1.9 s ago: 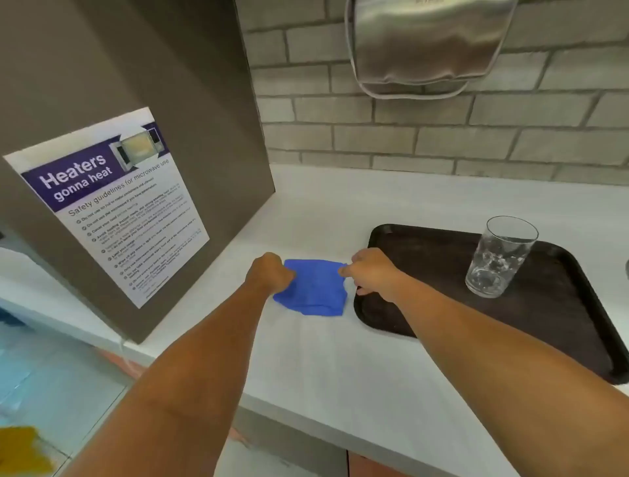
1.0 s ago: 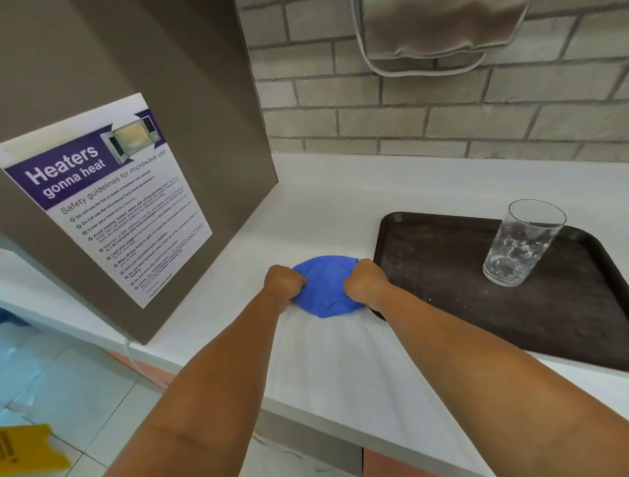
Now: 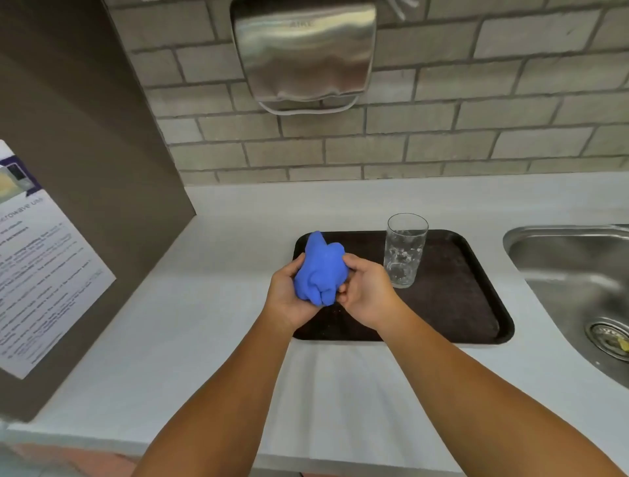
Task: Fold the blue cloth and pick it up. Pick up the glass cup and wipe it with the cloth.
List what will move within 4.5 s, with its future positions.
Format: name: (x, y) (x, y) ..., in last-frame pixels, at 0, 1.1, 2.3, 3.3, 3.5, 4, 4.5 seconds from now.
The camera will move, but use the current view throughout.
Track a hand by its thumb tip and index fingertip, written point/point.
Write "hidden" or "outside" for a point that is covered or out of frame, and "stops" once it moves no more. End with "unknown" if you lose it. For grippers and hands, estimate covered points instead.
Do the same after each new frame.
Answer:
blue cloth: (320, 269) (356, 269) (366, 202) (383, 193) (366, 219) (379, 185) (404, 170)
clear glass cup: (404, 251) (405, 250) (392, 221) (403, 216) (403, 217) (400, 215) (404, 205)
left hand: (311, 257)/(334, 258) (346, 250)/(349, 249) (361, 179)/(354, 162) (374, 174)/(367, 152) (358, 180)/(362, 172) (376, 177)/(362, 144) (398, 173)/(396, 134)
right hand: (340, 260)/(328, 262) (391, 263)/(409, 236) (397, 184)/(376, 204) (423, 181)/(369, 204) (426, 186)/(381, 204) (408, 180)/(372, 199) (416, 163)/(366, 182)

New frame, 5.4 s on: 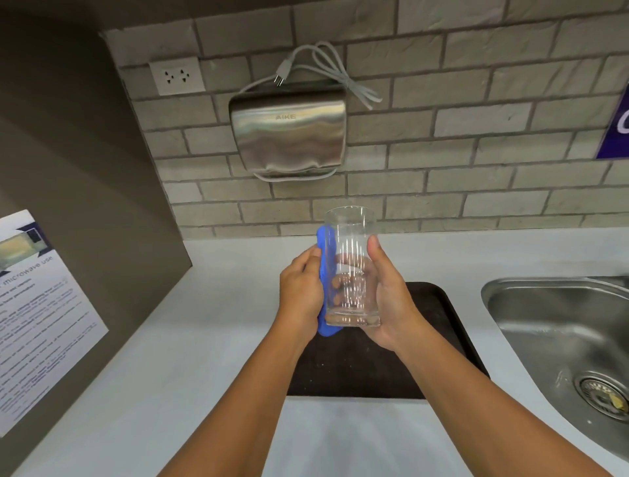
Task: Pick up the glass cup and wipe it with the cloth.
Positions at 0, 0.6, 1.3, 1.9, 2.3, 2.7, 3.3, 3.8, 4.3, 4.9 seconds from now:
blue cloth: (325, 278) (321, 261) (324, 265) (326, 277) (326, 272) (333, 256) (332, 254) (327, 261) (335, 251) (330, 269)
clear glass cup: (351, 268) (347, 279) (349, 278) (353, 283) (351, 284) (354, 279) (360, 274) (350, 275) (358, 276) (355, 277)
left hand: (317, 253)/(330, 249) (313, 253)/(308, 238) (319, 245)/(316, 234) (316, 252)/(318, 244) (317, 253)/(309, 242) (338, 258)/(325, 234) (331, 253)/(324, 235) (318, 255)/(315, 241) (339, 254)/(327, 230) (323, 257)/(325, 246)
right hand: (370, 240)/(331, 258) (347, 255)/(338, 267) (352, 256)/(338, 268) (361, 261)/(342, 278) (343, 265)/(345, 278) (347, 260)/(342, 280) (368, 255)/(336, 268) (361, 256)/(349, 276) (352, 257)/(345, 281) (362, 258)/(340, 274)

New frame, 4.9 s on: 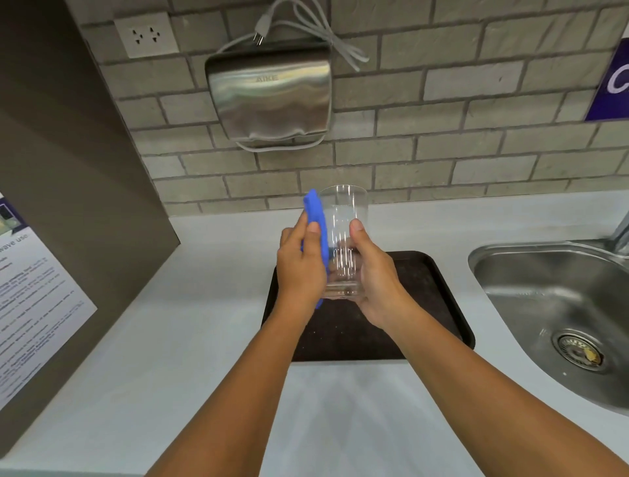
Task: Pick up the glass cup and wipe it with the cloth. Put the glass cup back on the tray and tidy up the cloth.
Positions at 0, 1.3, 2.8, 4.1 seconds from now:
blue cloth: (317, 236) (315, 247) (305, 267) (282, 291)
clear glass cup: (343, 243) (341, 249) (340, 257) (356, 281)
left hand: (310, 223)/(312, 213) (305, 223)/(307, 212) (293, 241)/(304, 243) (256, 267)/(279, 267)
right hand: (349, 223)/(328, 241) (347, 231)/(334, 248) (336, 251)/(326, 252) (339, 296)/(361, 271)

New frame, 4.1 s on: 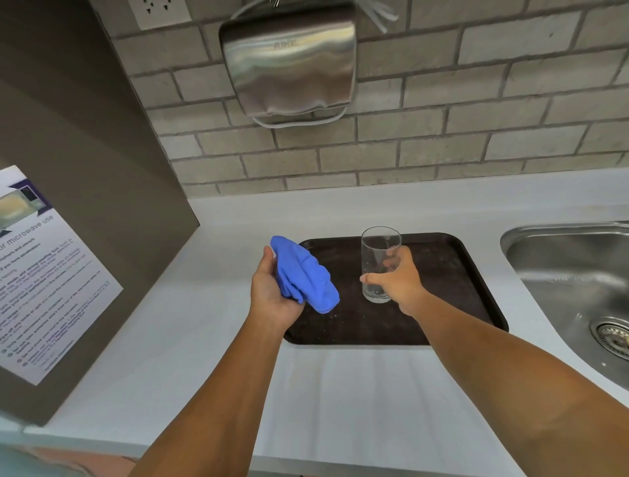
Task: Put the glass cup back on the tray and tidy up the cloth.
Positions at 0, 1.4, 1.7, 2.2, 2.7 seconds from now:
blue cloth: (304, 274) (235, 304) (227, 320) (229, 328) (232, 328)
left hand: (276, 249)/(300, 249) (226, 293)/(228, 285) (214, 311)/(205, 296) (214, 315)/(214, 297) (225, 320)/(217, 301)
right hand: (362, 280)/(385, 253) (241, 298)/(246, 284) (240, 309)/(256, 294) (234, 327)/(247, 292) (237, 332)/(250, 296)

